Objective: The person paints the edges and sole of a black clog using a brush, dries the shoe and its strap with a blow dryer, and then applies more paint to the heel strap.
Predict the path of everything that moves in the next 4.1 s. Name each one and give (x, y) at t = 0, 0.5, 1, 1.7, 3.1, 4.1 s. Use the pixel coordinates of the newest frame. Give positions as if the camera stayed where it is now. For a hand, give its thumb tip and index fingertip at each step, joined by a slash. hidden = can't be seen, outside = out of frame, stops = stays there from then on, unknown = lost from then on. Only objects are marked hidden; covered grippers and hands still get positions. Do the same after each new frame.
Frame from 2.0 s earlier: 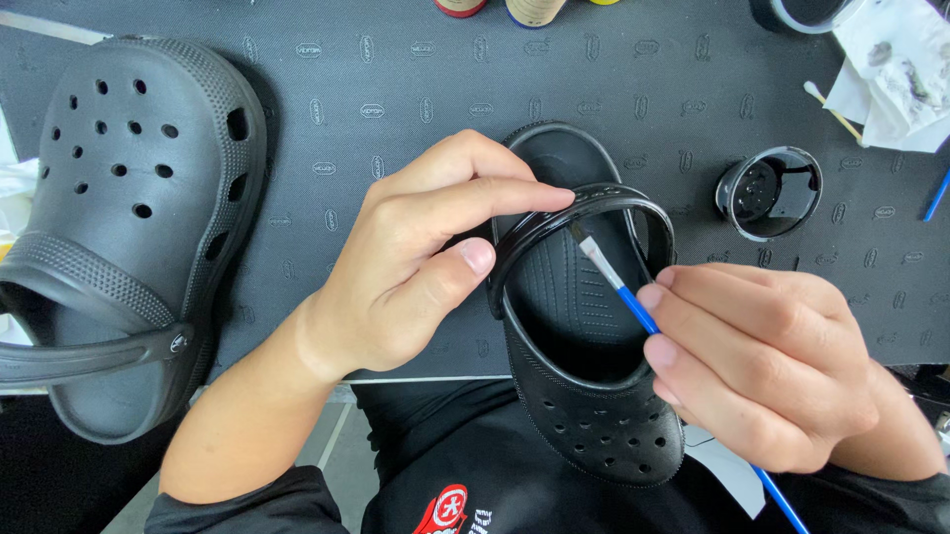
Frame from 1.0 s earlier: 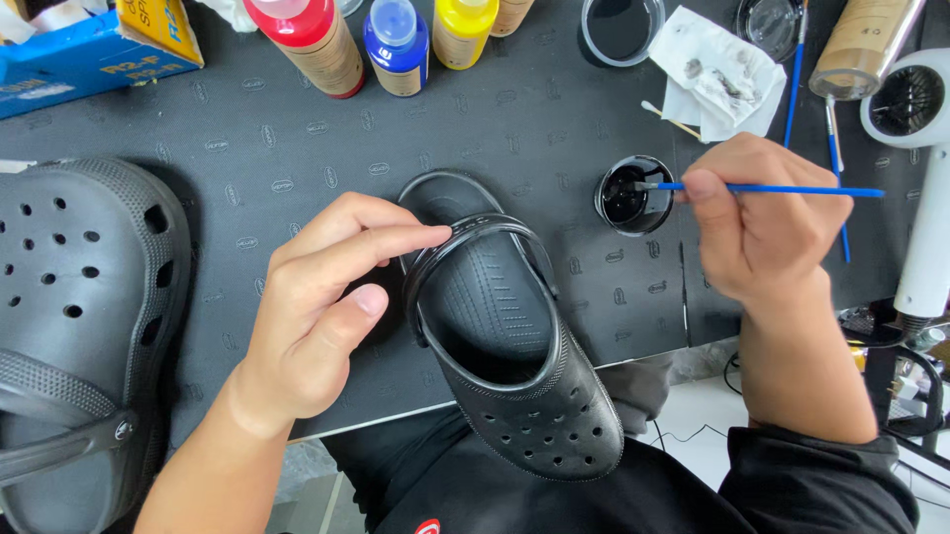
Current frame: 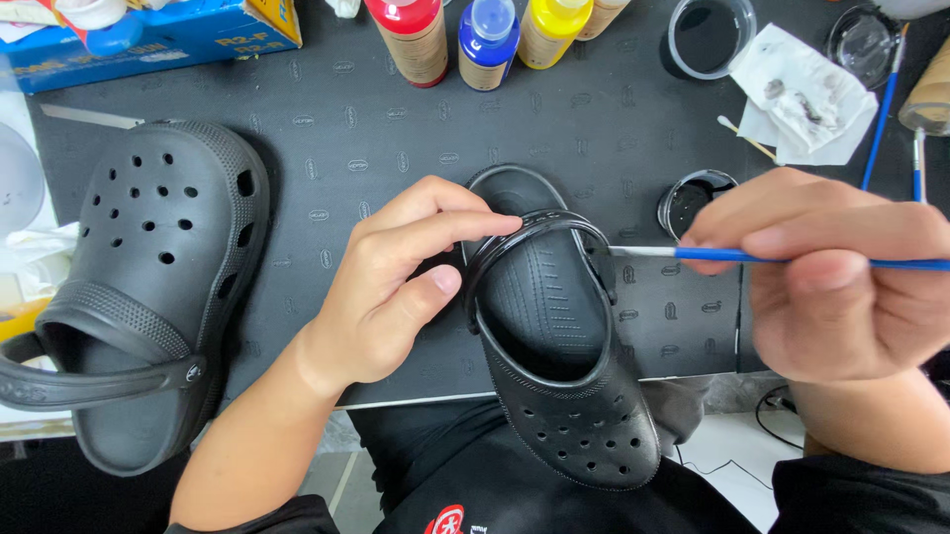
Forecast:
blue-handled flat paintbrush: (802, 260) (743, 257) (741, 266) (751, 291) (790, 309) (789, 317)
black clog with glossy heel strap: (557, 329) (548, 321) (546, 318) (554, 315) (565, 313) (567, 313)
left hand: (453, 279)/(503, 224) (453, 281)/(499, 232) (453, 280)/(495, 231) (457, 283)/(500, 229) (456, 325)/(503, 252) (463, 306)/(498, 241)
right hand: (848, 250)/(791, 234) (738, 243)/(712, 225) (741, 250)/(712, 231) (732, 267)/(714, 248) (784, 295)/(749, 275) (761, 278)/(747, 272)

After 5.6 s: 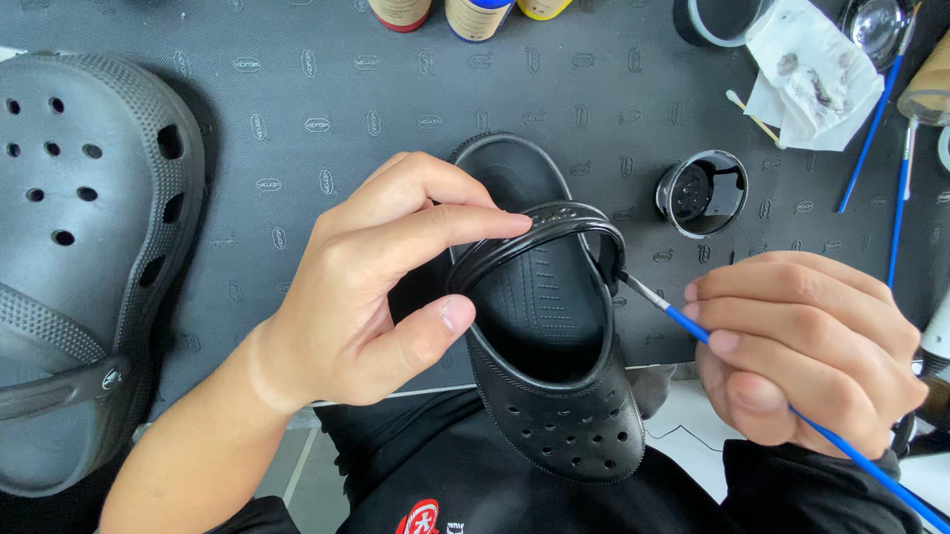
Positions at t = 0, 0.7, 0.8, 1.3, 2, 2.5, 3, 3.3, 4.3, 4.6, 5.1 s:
blue-handled flat paintbrush: (784, 403) (812, 408) (804, 405) (793, 404) (780, 407) (778, 413) (789, 420) (838, 372) (785, 402) (767, 401) (750, 388)
black clog with glossy heel strap: (543, 314) (575, 304) (577, 302) (580, 299) (582, 297) (584, 301) (590, 302) (586, 300) (580, 301) (569, 300) (543, 300)
left hand: (469, 314)/(508, 220) (479, 296)/(495, 208) (483, 294)/(496, 206) (493, 290)/(500, 209) (495, 289)/(500, 211) (497, 292)/(499, 213) (503, 291)/(500, 212) (499, 287)/(492, 208) (480, 302)/(503, 213) (471, 305)/(500, 212) (462, 307)/(496, 214)
right hand: (738, 356)/(735, 325) (764, 390)/(759, 345) (741, 379)/(749, 343) (749, 378)/(745, 345) (741, 386)/(736, 348) (735, 393)/(730, 355) (747, 393)/(741, 360) (808, 368)/(774, 329) (731, 364)/(744, 344) (719, 387)/(733, 349) (699, 342)/(721, 337)

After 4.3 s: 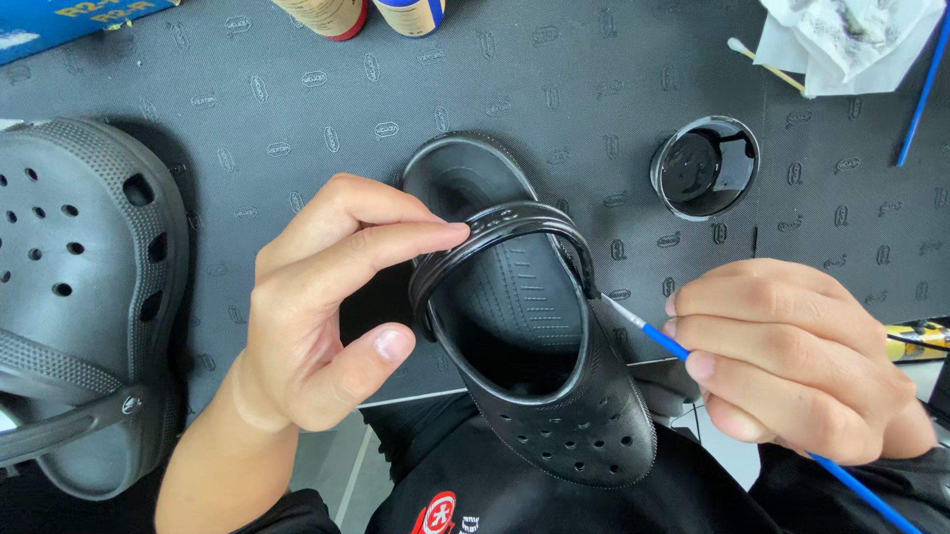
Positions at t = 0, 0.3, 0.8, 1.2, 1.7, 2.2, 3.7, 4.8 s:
blue-handled flat paintbrush: (762, 415) (741, 415) (727, 398) (730, 397) (733, 384) (725, 372) (609, 438) (656, 465)
black clog with glossy heel strap: (524, 317) (512, 318) (482, 320) (473, 325) (463, 344) (447, 351) (480, 361) (484, 376)
left hand: (409, 331)/(443, 230) (403, 334)/(438, 230) (398, 335)/(432, 233) (400, 339)/(431, 235) (406, 341)/(431, 241) (400, 340)/(423, 245) (391, 325)/(431, 245) (386, 322)/(427, 253)
right hand: (700, 374)/(720, 348) (685, 400)/(707, 354) (670, 348)/(697, 340) (667, 336)/(700, 336) (666, 360)/(679, 320) (653, 372)/(657, 315) (578, 365)/(586, 355) (562, 386)/(582, 364)

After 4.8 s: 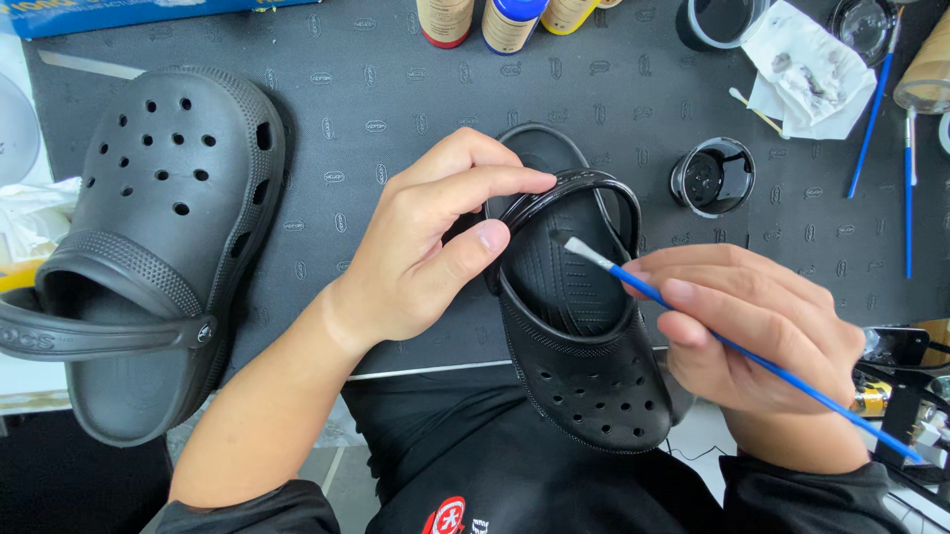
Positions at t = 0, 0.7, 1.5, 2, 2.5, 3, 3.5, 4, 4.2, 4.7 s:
blue-handled flat paintbrush: (735, 347) (757, 267) (852, 196) (880, 224) (719, 337) (699, 309) (711, 305) (717, 347) (654, 346) (705, 348)
left hand: (504, 235)/(535, 193) (504, 235)/(536, 189) (504, 231)/(542, 178) (499, 233)/(534, 180) (495, 219)/(534, 187) (491, 218)/(531, 183) stops
right hand: (650, 295)/(672, 272) (709, 230)/(703, 214) (817, 163)/(793, 187) (867, 191)/(828, 206) (649, 313)/(645, 284) (625, 284)/(629, 249) (647, 276)/(652, 241) (649, 297)/(671, 268) (597, 308)/(626, 282) (647, 301)/(664, 269)

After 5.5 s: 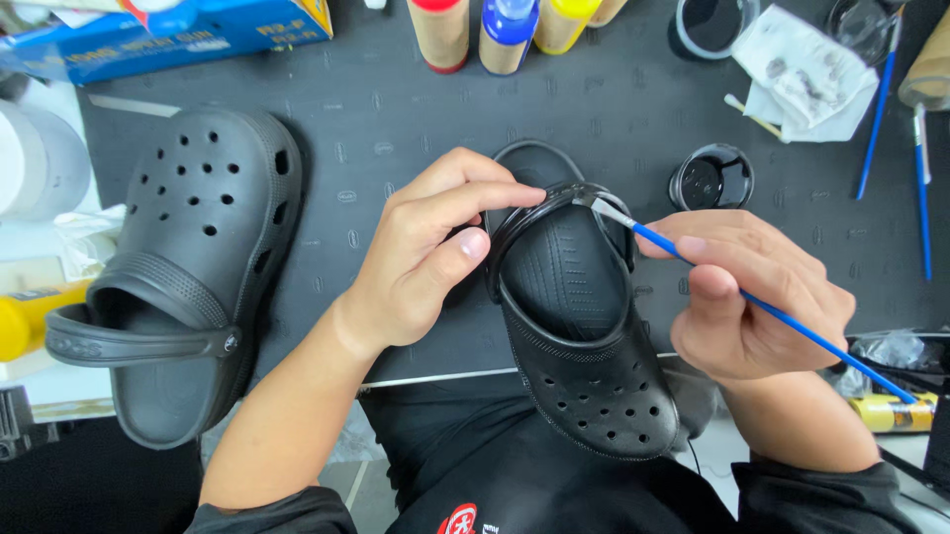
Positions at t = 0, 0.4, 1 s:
blue-handled flat paintbrush: (745, 297) (724, 341) (674, 369)
black clog with glossy heel strap: (574, 304) (583, 339) (569, 322)
left hand: (480, 239)/(525, 200) (480, 235)/(531, 198) (497, 208)/(511, 184)
right hand: (717, 262)/(703, 238) (678, 295)/(677, 270) (624, 322)/(647, 312)

